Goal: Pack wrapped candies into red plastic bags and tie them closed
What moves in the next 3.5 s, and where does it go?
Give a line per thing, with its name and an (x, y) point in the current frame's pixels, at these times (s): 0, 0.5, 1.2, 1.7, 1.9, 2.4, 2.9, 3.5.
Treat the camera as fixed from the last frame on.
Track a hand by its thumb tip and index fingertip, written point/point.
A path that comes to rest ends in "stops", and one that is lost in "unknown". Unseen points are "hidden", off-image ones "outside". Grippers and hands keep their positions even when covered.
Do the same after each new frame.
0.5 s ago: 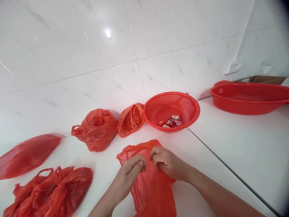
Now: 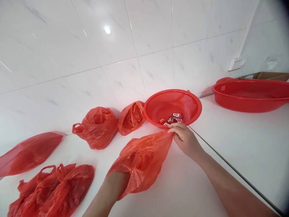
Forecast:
red plastic bag: (141, 162) (140, 162) (142, 159) (142, 156) (144, 154) (143, 153) (148, 153) (140, 151)
right hand: (176, 133)/(169, 134) (151, 176)/(150, 177) (157, 152)/(155, 155) (159, 157)/(155, 148) (163, 152)/(162, 151) (164, 144)/(165, 144) (169, 136)/(167, 135) (174, 131)/(173, 126)

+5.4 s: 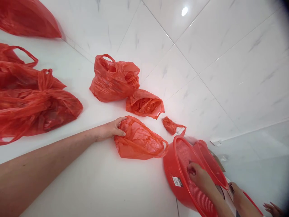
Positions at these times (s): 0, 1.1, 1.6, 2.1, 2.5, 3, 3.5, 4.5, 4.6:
red perforated colander: (189, 178) (189, 178) (189, 178) (189, 178) (189, 178) (189, 178) (200, 183) (194, 179) (194, 179)
handful of dark red and white wrapped candies: (191, 171) (135, 130) stops
handful of red and gold wrapped candies: hidden hidden hidden (205, 146) (137, 138) hidden hidden hidden hidden

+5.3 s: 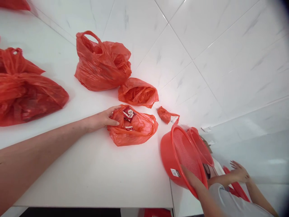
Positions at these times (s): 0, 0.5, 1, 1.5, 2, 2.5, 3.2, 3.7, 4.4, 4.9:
red plastic bag: (132, 127) (133, 126) (131, 126) (133, 127) (129, 128) (141, 123) (155, 122) (143, 131) (139, 128) (136, 127)
red perforated colander: (183, 160) (183, 160) (183, 160) (192, 162) (181, 158) stops
handful of dark red and white wrapped candies: (129, 119) (129, 119) (129, 119) (129, 119) (129, 119) (141, 116) (142, 124) (142, 132) hidden hidden
left hand: (122, 124)/(128, 107) (123, 124)/(129, 107) (123, 121)/(127, 107) (122, 125)/(127, 108) (128, 124)/(126, 107) (137, 99)/(131, 87) (152, 81)/(153, 67) (118, 112)/(113, 90) (131, 111)/(131, 110) (126, 112)/(127, 111)

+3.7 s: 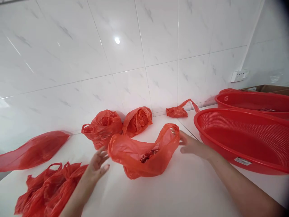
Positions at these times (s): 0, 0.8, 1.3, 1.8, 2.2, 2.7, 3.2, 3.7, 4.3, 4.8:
red plastic bag: (144, 157) (150, 152) (150, 152) (149, 153) (150, 158) (148, 164) (151, 169) stops
left hand: (111, 161)/(106, 146) (134, 144)/(136, 142) (135, 147)/(136, 144) (131, 145)/(137, 144) (136, 146)/(139, 146) (133, 145)/(138, 146) (144, 150)/(142, 146) (143, 148)/(143, 141) (140, 146)/(142, 143) (140, 148)/(142, 145)
right hand: (178, 149)/(171, 130) (160, 136)/(158, 136) (158, 135)/(154, 136) unknown

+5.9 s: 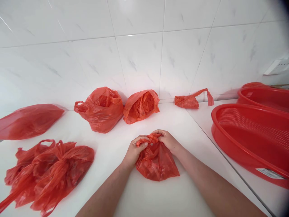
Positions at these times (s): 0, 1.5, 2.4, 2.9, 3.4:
red plastic bag: (156, 160) (148, 138) (154, 146) (154, 146) (143, 142)
left hand: (148, 142)/(149, 140) (131, 133)/(132, 130) (146, 144)/(151, 142) (149, 145)/(147, 139) (133, 140)/(136, 138)
right hand: (155, 140)/(152, 135) (175, 123)/(174, 120) (162, 127)/(161, 127) stops

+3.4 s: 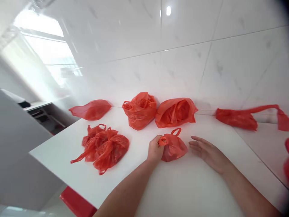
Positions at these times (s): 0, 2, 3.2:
red plastic bag: (173, 147) hidden (109, 135)
right hand: (197, 141)/(192, 137) (191, 145)/(188, 142) (185, 143)/(183, 132)

